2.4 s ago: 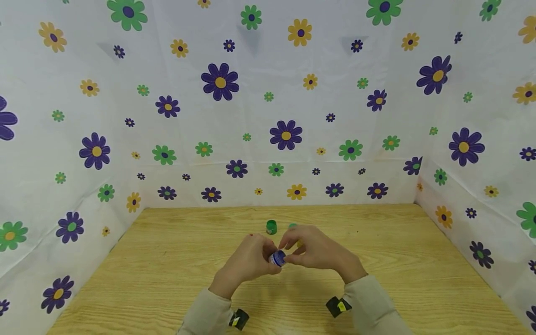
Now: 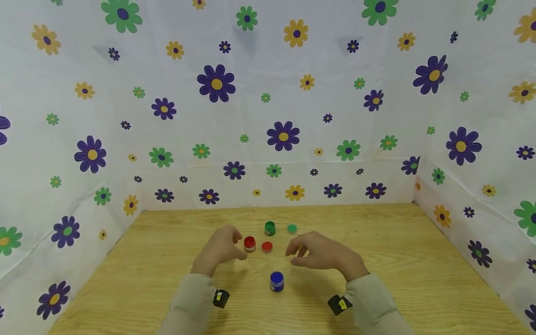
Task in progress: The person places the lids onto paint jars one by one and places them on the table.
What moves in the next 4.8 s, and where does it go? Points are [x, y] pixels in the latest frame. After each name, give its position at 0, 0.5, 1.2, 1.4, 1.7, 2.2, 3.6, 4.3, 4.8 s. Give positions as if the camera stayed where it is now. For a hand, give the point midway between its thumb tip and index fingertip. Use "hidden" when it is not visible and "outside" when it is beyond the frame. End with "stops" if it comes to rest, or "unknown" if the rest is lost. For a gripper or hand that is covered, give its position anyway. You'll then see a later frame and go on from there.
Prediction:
red paint jar: [250, 244] [250, 243] [253, 249] [252, 254] [250, 260] [249, 261] [263, 259] stops
red jar lid: [267, 247] [267, 247] [267, 247] [267, 247] [267, 247] [266, 245] [288, 255] [274, 254] [272, 255]
left hand: [238, 243] [242, 243] [247, 249] [246, 253] [244, 258] [244, 261] [257, 260] [261, 260] [261, 261]
right hand: [280, 253] [280, 254] [280, 252] [279, 250] [271, 246] [255, 243] [274, 255] [262, 253] [261, 254]

